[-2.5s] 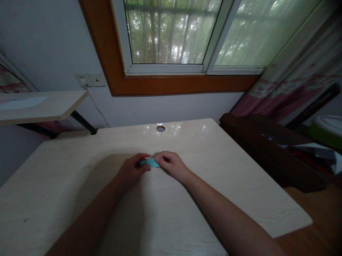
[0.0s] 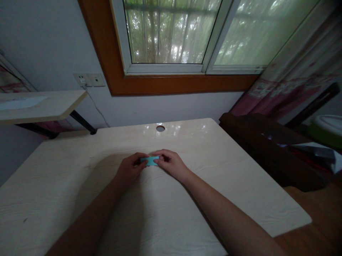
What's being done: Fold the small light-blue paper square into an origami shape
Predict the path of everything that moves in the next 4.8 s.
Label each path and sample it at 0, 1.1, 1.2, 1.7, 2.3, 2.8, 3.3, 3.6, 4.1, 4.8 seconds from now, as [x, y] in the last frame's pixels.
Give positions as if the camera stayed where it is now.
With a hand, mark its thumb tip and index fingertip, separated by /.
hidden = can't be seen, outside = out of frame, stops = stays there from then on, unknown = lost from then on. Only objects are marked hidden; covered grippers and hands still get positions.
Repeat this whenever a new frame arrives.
small light-blue paper square: [151, 161] [153, 159] [152, 159] [149, 156] [150, 158] [150, 159] [153, 154] [155, 153] [155, 158] [151, 163]
left hand: [147, 162]/[148, 158] [147, 161]/[148, 153] [146, 161]/[147, 153] [144, 157]/[143, 150] [147, 161]/[146, 152] [148, 163]/[146, 149] [145, 157]/[140, 145] [143, 158]/[142, 148] [148, 162]/[152, 160] [149, 165]/[149, 155]
right hand: [156, 161]/[152, 155] [152, 164]/[152, 154] [152, 164]/[152, 154] [157, 157]/[160, 151] [155, 163]/[154, 153] [155, 163]/[153, 155] [157, 158]/[160, 151] [159, 157]/[161, 147] [157, 163]/[156, 153] [158, 160]/[156, 162]

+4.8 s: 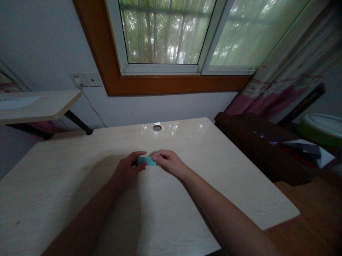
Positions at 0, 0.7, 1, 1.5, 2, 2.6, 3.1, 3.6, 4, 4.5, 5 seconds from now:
small light-blue paper square: [148, 161] [148, 161] [148, 162] [148, 163] [148, 166] [147, 161] [145, 163] [146, 161] [151, 154] [147, 161] [147, 159]
left hand: [145, 163]/[145, 154] [147, 169]/[147, 156] [147, 168]/[147, 158] [147, 167]/[147, 158] [146, 163]/[145, 165] [143, 162]/[142, 163] [143, 162]/[143, 163] [142, 161]/[142, 162] [136, 153]/[137, 154] [144, 161]/[144, 163] [141, 160]/[141, 161]
right hand: [154, 159]/[153, 161] [154, 157]/[155, 161] [154, 158]/[154, 162] [151, 162]/[152, 164] [151, 163]/[150, 164] [155, 158]/[155, 160] [149, 162]/[147, 163] [152, 160]/[151, 161] [158, 153]/[158, 156] [151, 161]/[149, 161] [155, 157]/[154, 158]

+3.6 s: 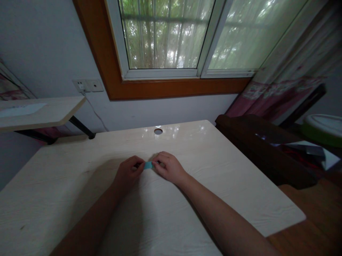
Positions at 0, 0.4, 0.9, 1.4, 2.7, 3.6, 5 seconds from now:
small light-blue paper square: [148, 165] [152, 158] [149, 165] [149, 163] [154, 155] [149, 167] [149, 159]
left hand: [144, 165]/[144, 166] [138, 157]/[139, 158] [146, 165]/[145, 166] [143, 164]/[143, 165] [138, 159]/[138, 161] [146, 166]/[146, 168] [148, 166]/[147, 157]
right hand: [154, 164]/[152, 165] [160, 157]/[159, 160] [153, 165]/[151, 165] [157, 161]/[156, 162] [163, 154]/[161, 157] [153, 165]/[151, 166] [157, 159]/[157, 163]

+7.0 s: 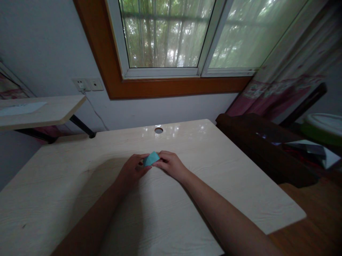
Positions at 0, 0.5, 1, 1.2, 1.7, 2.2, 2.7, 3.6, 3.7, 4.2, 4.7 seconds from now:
left hand: [149, 167]/[149, 156] [144, 162]/[149, 161] [145, 162]/[141, 168] [144, 161]/[140, 167] [144, 160]/[143, 163] [143, 160]/[143, 162] [142, 159]/[142, 162] [141, 161]/[141, 150] [145, 165]/[143, 150] [145, 164]/[146, 156] [146, 165]/[149, 163]
right hand: [153, 165]/[156, 164] [156, 161]/[161, 166] [156, 160]/[158, 165] [157, 159]/[158, 164] [157, 158]/[160, 163] [158, 157]/[160, 163] [158, 157]/[160, 162] [157, 158]/[155, 161] [157, 157]/[157, 162] [156, 161]/[154, 156] [156, 159]/[155, 161]

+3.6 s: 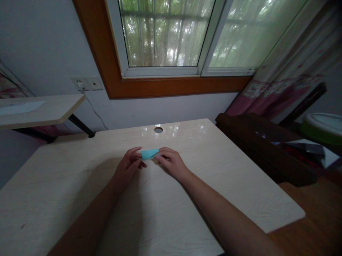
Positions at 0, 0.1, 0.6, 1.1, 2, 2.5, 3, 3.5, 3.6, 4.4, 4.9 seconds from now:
small light-blue paper square: [150, 154] [151, 156] [150, 162] [152, 162] [149, 165] [149, 161] [149, 161] [149, 160] [149, 160] [150, 155] [150, 156]
left hand: [141, 160]/[141, 149] [145, 165]/[143, 150] [145, 163]/[146, 155] [146, 164]/[149, 163] [147, 165]/[147, 167] [143, 161]/[144, 163] [141, 160]/[142, 162] [142, 159]/[144, 157] stops
right hand: [157, 157]/[155, 160] [157, 157]/[157, 161] [156, 160]/[154, 155] [156, 158]/[155, 160] [152, 165]/[150, 163] [161, 154]/[159, 153] [157, 158]/[156, 159] [155, 159]/[153, 159] [155, 159]/[153, 159] [158, 156]/[156, 148] [156, 160]/[154, 153]

